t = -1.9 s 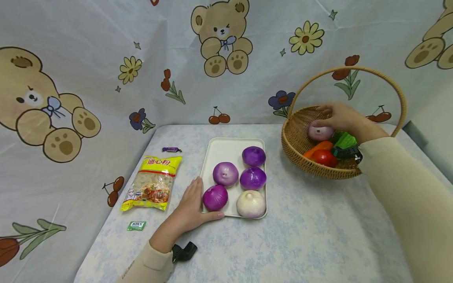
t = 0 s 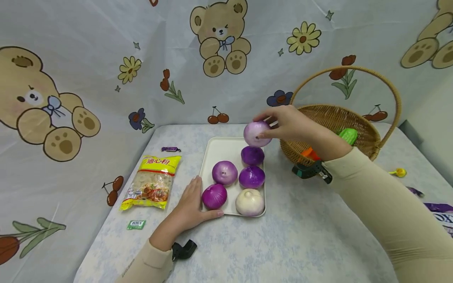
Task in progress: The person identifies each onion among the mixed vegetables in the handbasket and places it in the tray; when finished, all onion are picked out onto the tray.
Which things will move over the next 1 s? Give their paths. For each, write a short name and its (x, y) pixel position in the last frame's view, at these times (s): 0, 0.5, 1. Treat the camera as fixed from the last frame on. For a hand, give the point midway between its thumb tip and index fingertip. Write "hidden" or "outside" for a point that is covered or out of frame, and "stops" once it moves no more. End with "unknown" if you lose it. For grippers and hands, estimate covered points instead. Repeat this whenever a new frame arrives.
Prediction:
pale purple onion: (257, 134) (228, 148) (228, 148)
right hand: (260, 130) (228, 144) (234, 142)

